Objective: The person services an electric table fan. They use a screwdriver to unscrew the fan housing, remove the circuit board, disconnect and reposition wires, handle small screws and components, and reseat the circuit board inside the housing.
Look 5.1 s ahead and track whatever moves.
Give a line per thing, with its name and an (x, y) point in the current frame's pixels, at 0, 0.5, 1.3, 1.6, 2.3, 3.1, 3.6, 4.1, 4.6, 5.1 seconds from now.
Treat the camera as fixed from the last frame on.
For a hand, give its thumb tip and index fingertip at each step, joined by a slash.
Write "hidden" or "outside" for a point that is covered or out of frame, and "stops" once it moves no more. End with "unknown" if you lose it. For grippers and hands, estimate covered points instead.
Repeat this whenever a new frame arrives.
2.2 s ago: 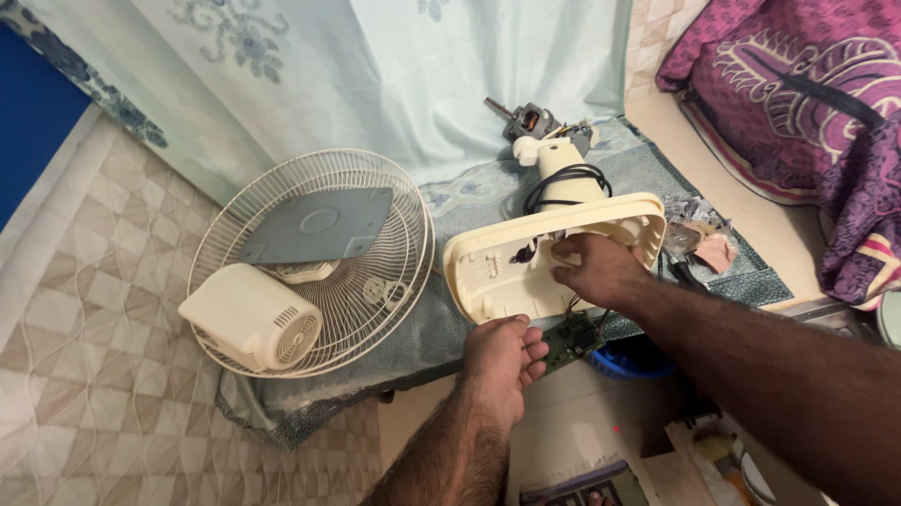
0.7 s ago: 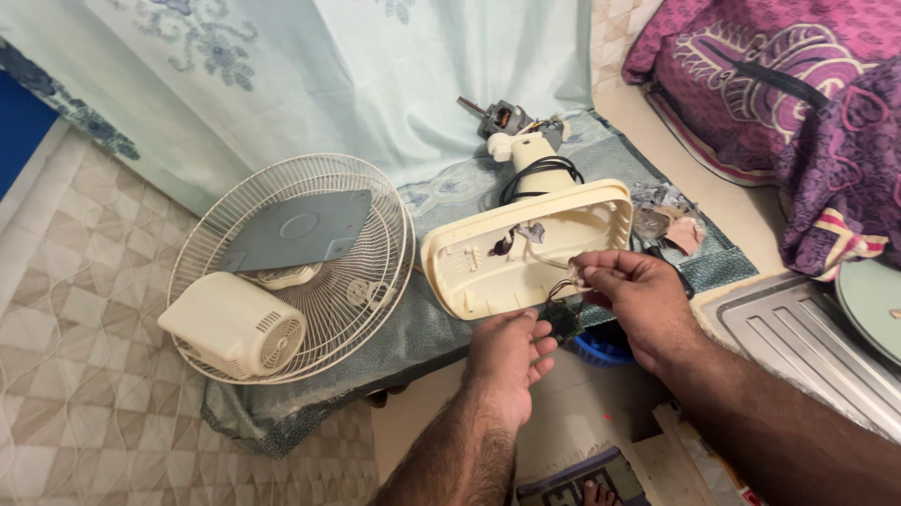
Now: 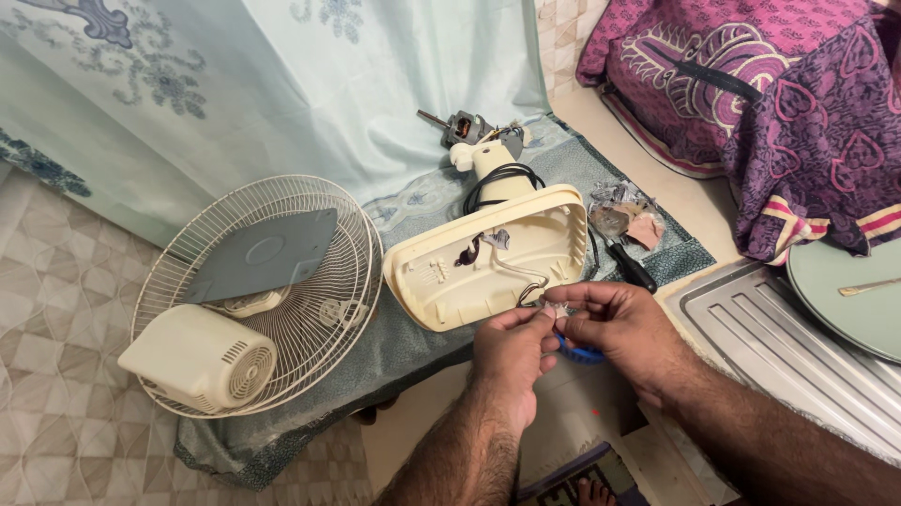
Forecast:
green circuit board: hidden hidden (540, 315) (536, 316) (529, 318) (503, 327) (512, 325) hidden hidden hidden
small whitish wrapper scrap: (555, 309) (560, 307) (652, 252) (642, 227) hidden hidden hidden hidden hidden hidden
crumpled grey paper scrap: (497, 239) (497, 239) (497, 239) (497, 239) (497, 239) (488, 241) (512, 273) (541, 314) (585, 328) (645, 295)
left hand: (550, 310)/(547, 313) (547, 315)/(554, 319) (527, 318)/(532, 320) (522, 318)/(528, 321) (512, 319)/(516, 319) (479, 321)/(484, 322) (490, 321)/(497, 321) (529, 313)/(530, 306) (567, 321)/(570, 319) (565, 304)/(566, 304)
right hand: (564, 320)/(548, 296) (573, 321)/(566, 285) (655, 245)/(659, 245) (663, 221)/(661, 217) (593, 270)/(589, 271) (488, 287)/(489, 247) (501, 291)/(505, 247) (553, 310)/(547, 306) (585, 340)/(574, 318) (644, 303)/(646, 305)

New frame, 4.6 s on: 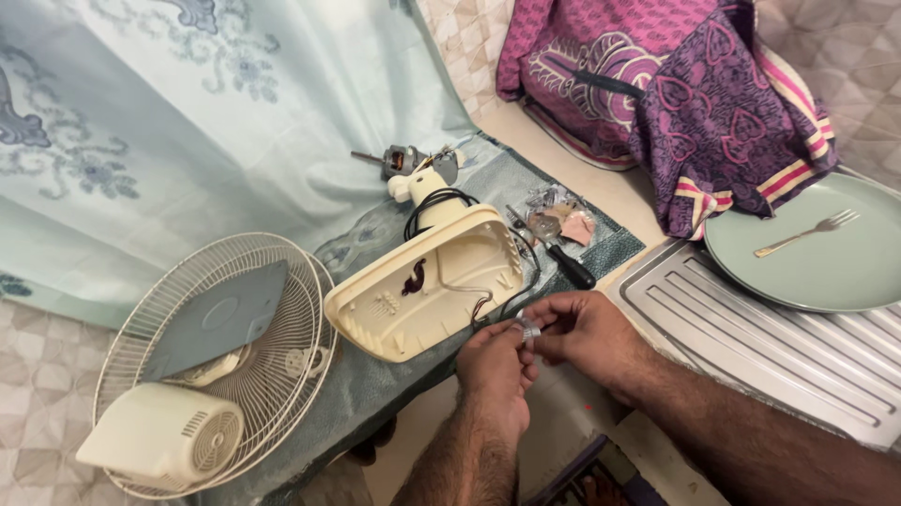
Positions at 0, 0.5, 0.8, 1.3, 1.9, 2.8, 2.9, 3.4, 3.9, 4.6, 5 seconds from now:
cream fan base housing with motor: (425, 270) (425, 270) (425, 270) (425, 270) (432, 268) (398, 206) (388, 196) (383, 184) (376, 180) (377, 173) (373, 159)
crumpled grey paper scrap: (529, 332) (586, 288) (582, 260) (576, 220) (577, 221) hidden hidden hidden hidden hidden hidden
white sleeved wire bundle: (467, 290) (467, 290) (467, 290) (467, 290) (467, 290) (467, 290) (467, 290) (467, 290) (467, 290) (434, 191) (418, 187)
left hand: (518, 327)/(521, 324) (512, 312)/(514, 311) (496, 298)/(496, 297) (447, 272)/(443, 267) (408, 273)/(406, 251) (355, 154)/(363, 136) (348, 143)/(358, 124) (343, 131)/(354, 115) (342, 132)/(353, 113) (335, 126)/(346, 109) (331, 119)/(343, 104)
right hand: (534, 343)/(522, 324) (589, 296)/(592, 297) (597, 256)/(601, 257) (586, 221)/(586, 221) (524, 259)/(520, 255) (518, 193)/(535, 165) (508, 185)/(529, 147) (493, 194)/(528, 138) (466, 203)/(466, 150) (420, 167)/(414, 167) (404, 174)/(419, 181)

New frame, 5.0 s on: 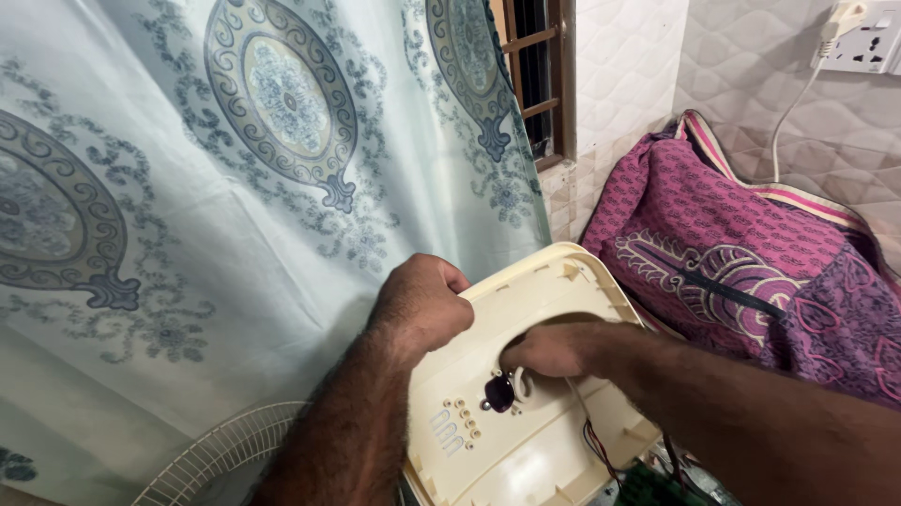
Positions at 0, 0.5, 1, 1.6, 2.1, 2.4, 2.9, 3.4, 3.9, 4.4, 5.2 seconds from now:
cream fan base housing with motor: (521, 379) (528, 386) (535, 402) (545, 418) (558, 444) (560, 457) (559, 465) (562, 485) (551, 478) stops
white sleeved wire bundle: (524, 382) (523, 387) (575, 390) outside outside outside outside outside outside outside (595, 499)
left hand: (457, 313)/(466, 295) (459, 315)/(474, 300) (471, 327)/(483, 310) (477, 343)/(489, 325) (495, 384)/(510, 363) (513, 431)/(529, 406) (518, 471)/(530, 445) (517, 497)/(529, 464) (506, 484)/(504, 451) outside outside
right hand: (509, 365)/(515, 367) (502, 358)/(510, 362) (563, 401)/(571, 403) (627, 424)/(633, 391) (638, 456)/(645, 439) (636, 491)/(638, 477) outside/(624, 494) outside outside outside outside

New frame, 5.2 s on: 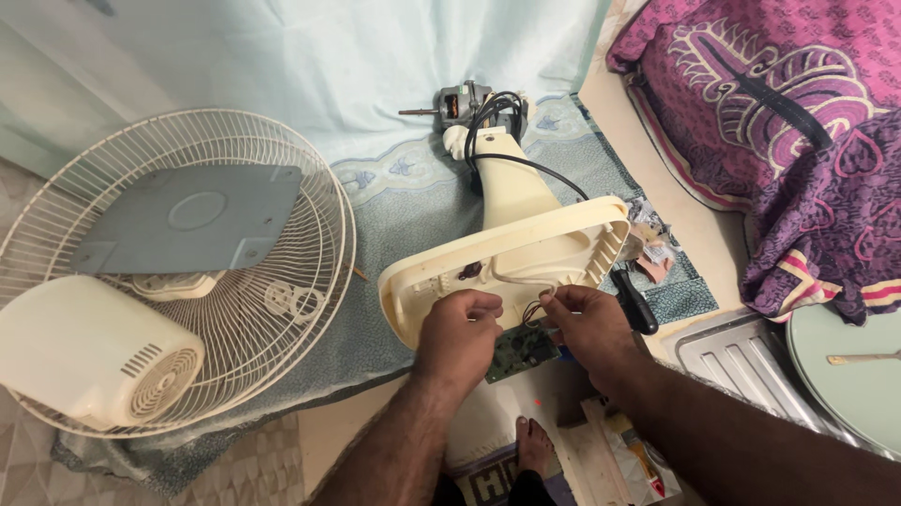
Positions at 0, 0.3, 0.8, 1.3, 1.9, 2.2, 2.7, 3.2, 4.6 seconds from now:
green circuit board: (520, 351) (520, 351) (533, 383) (533, 366) (521, 357) (524, 368) (508, 331) (505, 311) (467, 327)
white sleeved wire bundle: (539, 282) (546, 261) (564, 258) (568, 249) (566, 248) (562, 248) (559, 252) (532, 276) hidden
left hand: (495, 322)/(499, 303) (505, 313)/(509, 305) (538, 340)/(523, 338) (522, 360)/(516, 338) (508, 353)/(508, 328) (515, 359)/(519, 335) (480, 305)/(493, 302) (490, 320)/(481, 292) (468, 317)/(465, 300)
right hand: (542, 299)/(541, 305) (549, 288)/(548, 309) (554, 274)/(549, 291) (563, 261)/(562, 268) (559, 262)/(557, 267) (556, 263)/(560, 262) (550, 264)/(558, 258) (544, 271)/(550, 255) (483, 289)/(502, 266)

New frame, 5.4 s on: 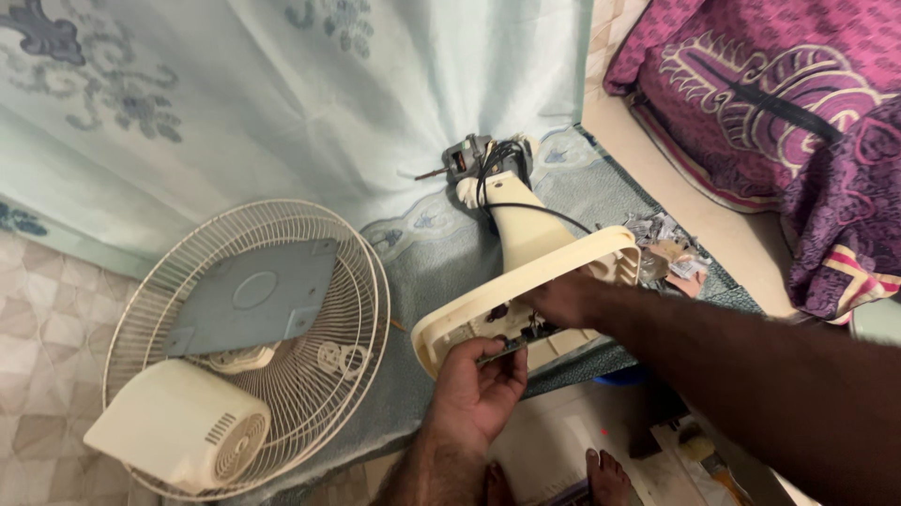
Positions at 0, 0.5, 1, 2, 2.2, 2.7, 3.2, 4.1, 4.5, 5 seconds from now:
green circuit board: (511, 342) (517, 329) (503, 337) (511, 332) (515, 331) (528, 323) (527, 321) (522, 313) (519, 320) (517, 321)
left hand: (498, 344)/(500, 337) (504, 327)/(504, 321) (499, 331)/(501, 324) (504, 329)/(504, 320) (504, 331)/(503, 326) (497, 328)/(503, 325) (482, 330)/(490, 331) (470, 318)/(493, 332) (464, 321)/(492, 331) (461, 323)/(489, 332)
right hand: (514, 295)/(512, 294) (534, 292)/(529, 287) (528, 320)/(516, 303) (514, 296)/(517, 301) (521, 294)/(523, 297) (580, 325)/(566, 279) (567, 321)/(569, 305) (576, 305)/(576, 283) (594, 341)/(602, 306) (630, 348)/(624, 346)

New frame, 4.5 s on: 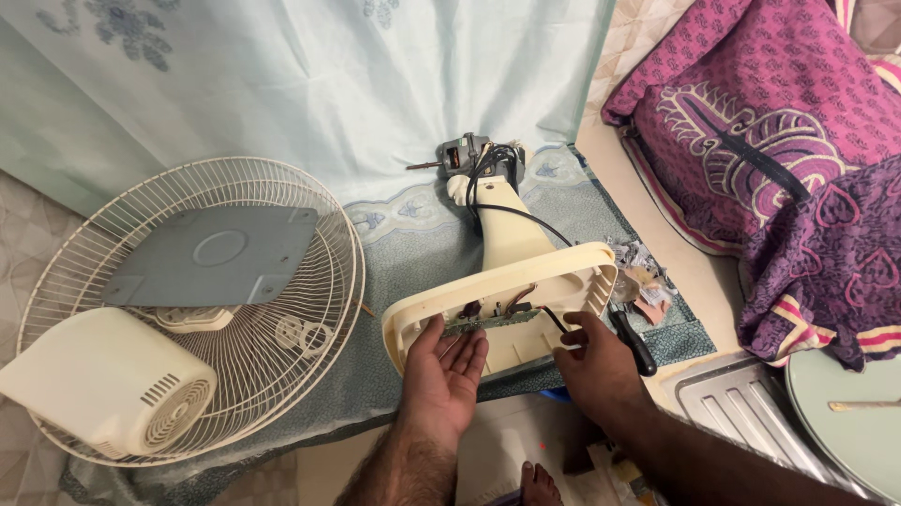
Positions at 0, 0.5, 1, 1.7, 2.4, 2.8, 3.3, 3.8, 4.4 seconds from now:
black power cord: (517, 212) (517, 212) (523, 212) (545, 207) stops
left hand: (436, 314)/(460, 329) (432, 315)/(457, 329) (427, 317)/(458, 337) (419, 320)/(455, 339) stops
right hand: (558, 352)/(570, 321) (586, 366)/(581, 363) (594, 343)/(591, 334) (605, 329)/(605, 323) (600, 330)/(598, 321) stops

